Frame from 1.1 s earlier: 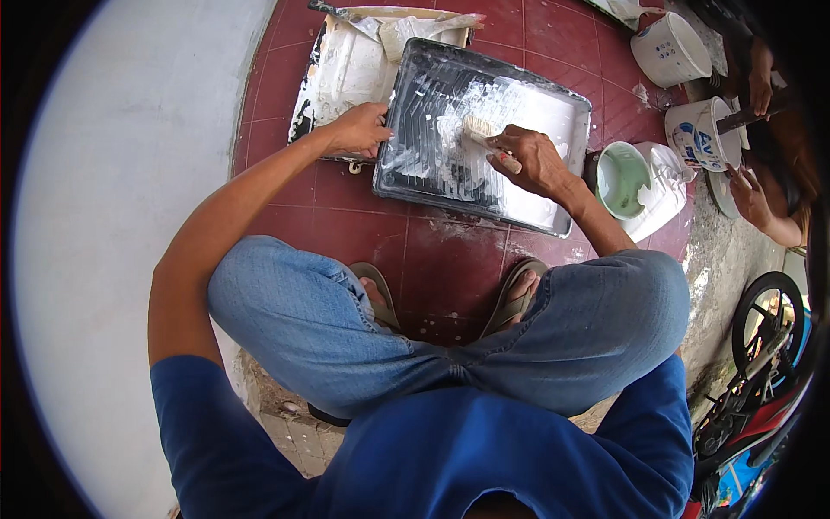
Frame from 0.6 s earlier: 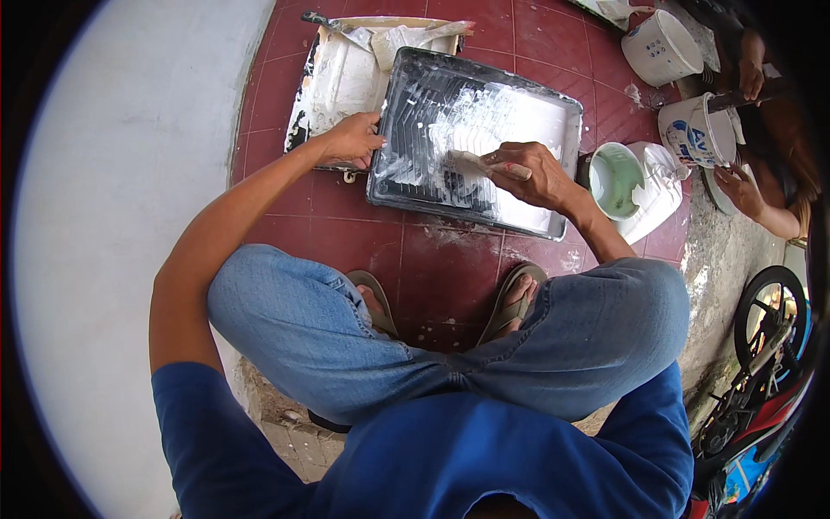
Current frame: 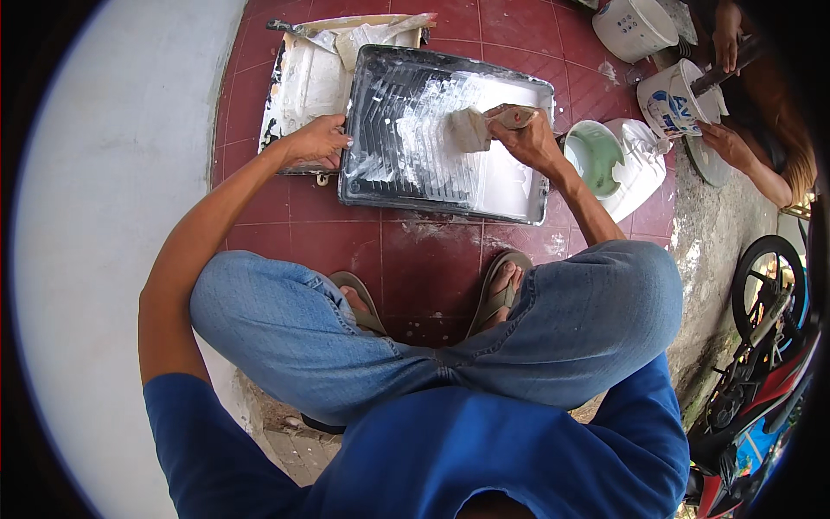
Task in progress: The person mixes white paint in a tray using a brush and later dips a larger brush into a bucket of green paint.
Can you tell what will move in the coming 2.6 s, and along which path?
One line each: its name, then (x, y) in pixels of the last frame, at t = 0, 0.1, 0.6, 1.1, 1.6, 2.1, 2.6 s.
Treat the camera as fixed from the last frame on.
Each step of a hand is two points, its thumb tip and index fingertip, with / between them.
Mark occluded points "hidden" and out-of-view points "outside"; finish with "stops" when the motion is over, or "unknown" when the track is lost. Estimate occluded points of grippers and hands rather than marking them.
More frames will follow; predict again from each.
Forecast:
wide wooden-handled paintbrush: (488, 125) (491, 119) (525, 112) (635, 139) (614, 125) (606, 140) (563, 202)
left hand: (351, 139)/(355, 134) (350, 139)/(354, 135) (354, 137)/(360, 137) (361, 129)/(371, 130) (356, 136)/(372, 130) (357, 139)/(371, 134) (359, 117)/(371, 121)
right hand: (492, 126)/(488, 121) (493, 125)/(490, 121) (593, 116)/(561, 115) (678, 167)/(653, 152) (667, 138)/(645, 132) (602, 107)/(602, 127) (553, 207)/(559, 213)

